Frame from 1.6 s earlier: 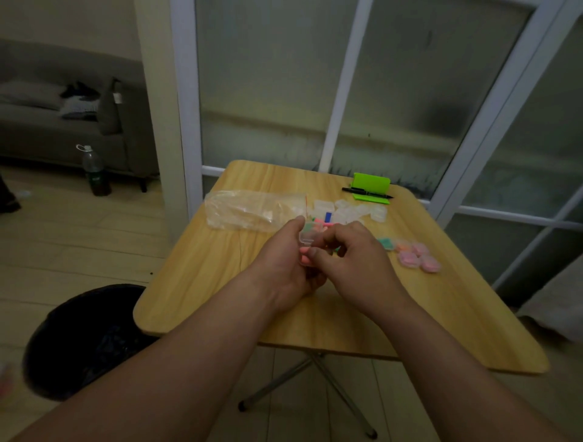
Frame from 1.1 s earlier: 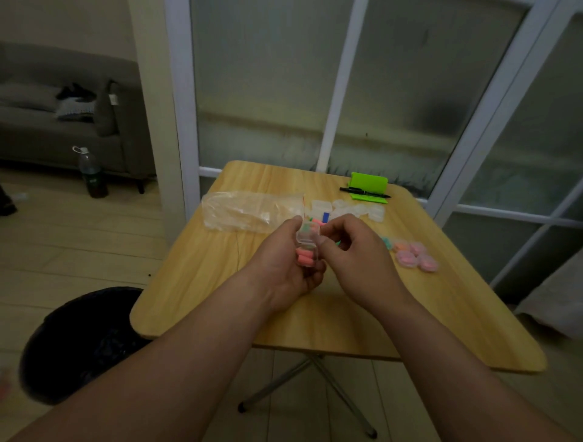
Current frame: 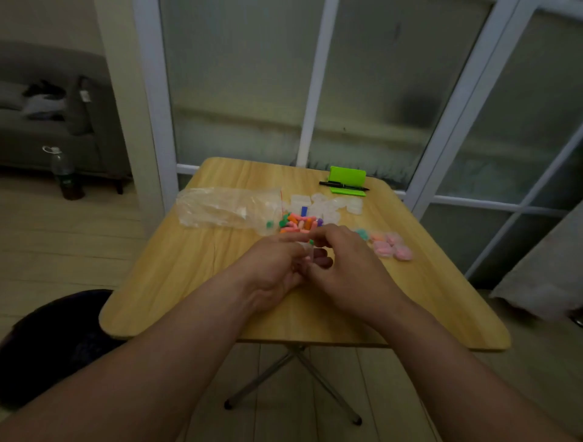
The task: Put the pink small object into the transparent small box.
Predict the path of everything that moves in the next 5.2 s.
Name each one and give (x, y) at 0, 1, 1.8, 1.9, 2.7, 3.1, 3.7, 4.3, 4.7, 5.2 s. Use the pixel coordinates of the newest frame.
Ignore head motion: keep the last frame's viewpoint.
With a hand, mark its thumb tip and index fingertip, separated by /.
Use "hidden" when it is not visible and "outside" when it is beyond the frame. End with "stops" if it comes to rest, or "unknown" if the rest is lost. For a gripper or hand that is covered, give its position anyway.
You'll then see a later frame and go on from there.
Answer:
small transparent box with pink earplugs: (306, 251) (369, 245) hidden hidden hidden hidden hidden hidden hidden hidden
small transparent hinged box: hidden hidden (330, 221) (329, 221) (336, 240) (319, 249) (319, 249) (320, 255) (319, 259) (319, 261)
left hand: (309, 257)/(319, 238) (318, 229)/(323, 224) (293, 209)/(300, 207) (293, 209)/(300, 207) (337, 241)/(335, 228) (323, 253)/(323, 233) (322, 245)/(324, 236) (324, 260)/(327, 242) (323, 264)/(328, 246) (320, 269)/(326, 254)
right hand: (302, 261)/(307, 237) (366, 240)/(364, 237) (327, 225)/(332, 217) (327, 224)/(331, 216) (335, 228)/(329, 242) (316, 237)/(312, 254) (324, 242)/(325, 228) (318, 250)/(324, 252) (317, 254)/(323, 254) (317, 255)/(324, 257)

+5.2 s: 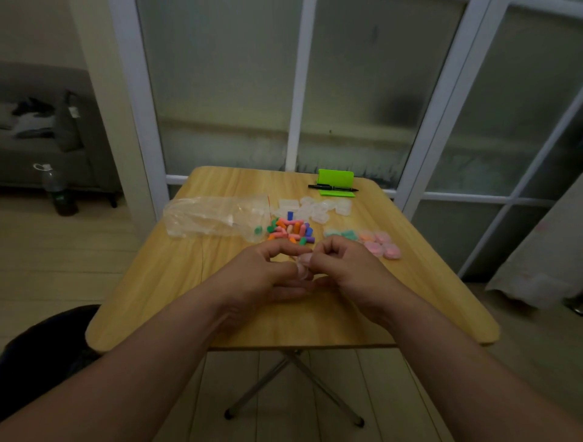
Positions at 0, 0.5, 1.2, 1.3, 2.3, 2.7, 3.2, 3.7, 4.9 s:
small transparent hinged box: (304, 265) (302, 268) (295, 280) (286, 277) (251, 247) (253, 248) (261, 250) (253, 249) (231, 244)
orange foam earplug: hidden hidden hidden hidden hidden hidden (258, 245) (254, 260) (232, 255)
left hand: (305, 273)/(311, 257) (304, 272)/(310, 259) (293, 300)/(306, 275) (290, 294)/(306, 275) (243, 227)/(268, 232) (247, 228)/(270, 234) (254, 228)/(280, 232) (247, 224)/(273, 230) (224, 220)/(248, 226)
right hand: (302, 259)/(310, 260) (298, 260)/(307, 261) (303, 256)/(291, 256) (295, 256)/(282, 256) (296, 243)/(298, 245) (297, 242)/(296, 248) (265, 244)/(264, 245) (285, 232)/(280, 233) (277, 232)/(276, 226)

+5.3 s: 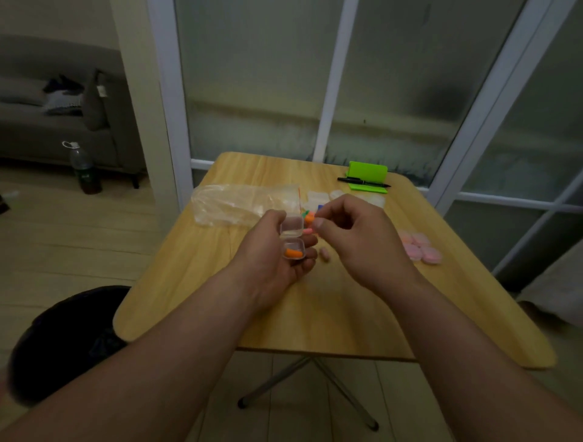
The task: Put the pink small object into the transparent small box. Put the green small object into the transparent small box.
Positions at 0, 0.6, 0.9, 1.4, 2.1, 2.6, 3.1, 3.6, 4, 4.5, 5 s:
small transparent hinged box: (292, 241) (306, 248) (306, 247) (301, 257) (327, 252) (361, 260) (371, 248) (370, 250) (370, 250) (370, 250) hidden
orange foam earplug: (293, 253) (305, 262) (306, 263) (301, 262) hidden hidden hidden hidden hidden hidden hidden
orange foam earplug: (310, 220) (304, 254) (305, 254) hidden hidden hidden hidden hidden hidden hidden hidden
small transparent hinged box: hidden hidden hidden hidden hidden hidden hidden hidden hidden (359, 205) (347, 247)
left hand: (287, 217)/(315, 227) (306, 227)/(326, 231) (294, 218)/(325, 234) (292, 210)/(328, 235) (338, 258)/(349, 257) (358, 260)/(358, 254) (313, 233)/(319, 225) (312, 223)/(322, 220) (288, 186)/(314, 205) (285, 189)/(303, 203) (349, 244)/(360, 252)
right hand: (317, 221)/(320, 220) (309, 252)/(311, 252) (331, 226)/(326, 227) (299, 268)/(301, 255) (329, 272)/(327, 243) (363, 261)/(358, 235) (363, 246)/(361, 231) (369, 244)/(375, 224) (364, 219)/(367, 204) (351, 215)/(357, 199) (345, 250)/(344, 232)

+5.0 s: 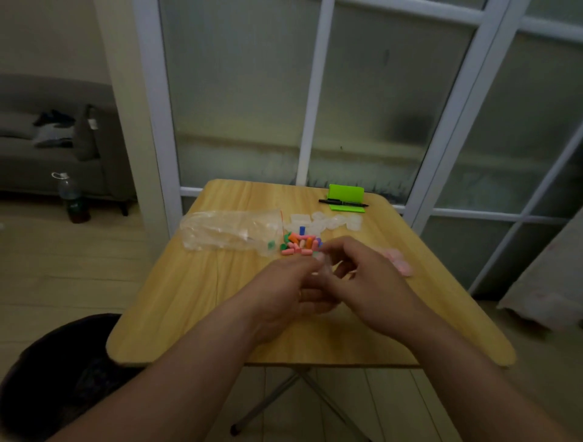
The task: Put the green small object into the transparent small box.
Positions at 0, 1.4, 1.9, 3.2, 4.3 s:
small transparent hinged box: (322, 264) (319, 287) (320, 289) (257, 262) (292, 269)
green foam earplug: (289, 264) (289, 264) (289, 264) hidden (290, 283)
left hand: (323, 261)/(334, 268) (318, 282)/(321, 273) (315, 302)/(315, 277) (248, 241)/(275, 252) (287, 249)/(311, 255)
right hand: (319, 267)/(318, 251) (321, 280)/(320, 283) (326, 270)/(320, 269) (294, 251)/(297, 255) (293, 281)/(295, 280)

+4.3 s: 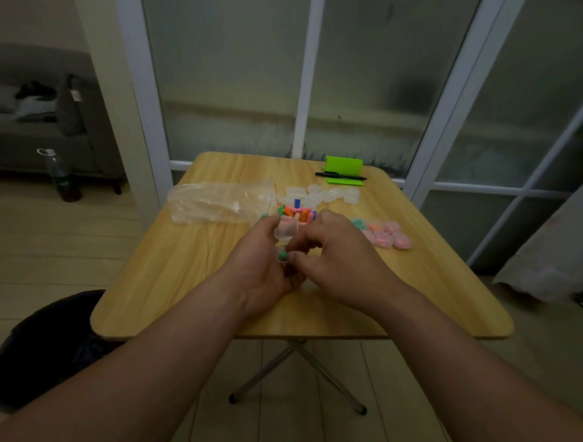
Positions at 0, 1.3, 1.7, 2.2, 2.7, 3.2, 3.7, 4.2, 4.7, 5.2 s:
small transparent hinged box: (286, 242) (263, 229) (274, 233) (287, 237) (278, 234) (286, 240) (296, 243) (325, 242) (381, 249) (419, 254)
green foam earplug: (283, 255) (272, 245) (280, 249) (290, 253) (284, 251) (292, 255) (300, 248) hidden hidden hidden
green foam earplug: hidden hidden (313, 223) (288, 243) (278, 242) (291, 246) (299, 240) hidden hidden hidden
left hand: (280, 221)/(306, 227) (261, 207)/(290, 219) (270, 210)/(298, 222) (284, 215)/(311, 222) (274, 213)/(306, 219) (283, 208)/(317, 229) (304, 231)/(321, 228) (332, 250)/(343, 242) (369, 246)/(377, 242) (352, 224)/(357, 226)
right hand: (286, 253)/(288, 252) (309, 232)/(309, 228) (314, 223)/(320, 224) (291, 238)/(297, 238) (283, 233)/(286, 233) (304, 208)/(291, 214) (298, 251)/(307, 235) (326, 259)/(330, 237) (366, 251)/(378, 241) (407, 255)/(421, 252)

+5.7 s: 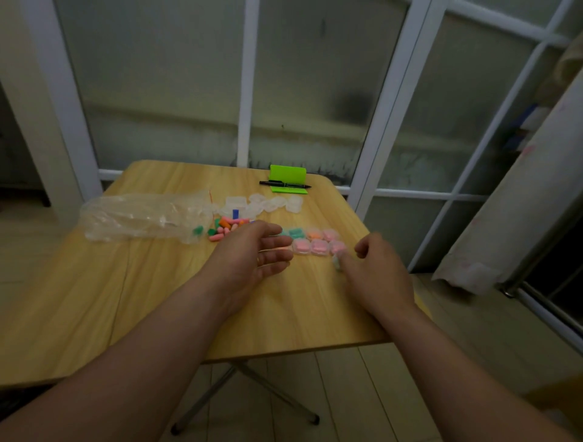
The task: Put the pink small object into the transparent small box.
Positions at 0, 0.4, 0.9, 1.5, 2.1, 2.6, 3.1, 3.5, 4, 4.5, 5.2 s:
small transparent hinged box: hidden hidden hidden (272, 210) (247, 234) (237, 260) (241, 268) (239, 270) (247, 290) (237, 285) (198, 245)
left hand: (274, 229)/(282, 231) (218, 192)/(244, 205) (187, 175)/(201, 171) (196, 177)/(209, 176) (238, 223)/(254, 235) (239, 257)/(245, 245) (243, 281)/(251, 257) (232, 276)/(243, 258) (251, 313)/(272, 288) (245, 251)/(265, 274) (187, 221)/(218, 236)
right hand: (341, 249)/(355, 252) (325, 222)/(324, 216) (285, 210)/(270, 194) (270, 215)/(274, 205) (242, 236)/(244, 217) (239, 247)/(242, 246) (238, 260)/(244, 267) (245, 262)/(247, 261) (250, 256)/(240, 256) (249, 253)/(236, 250) (266, 229)/(261, 225)

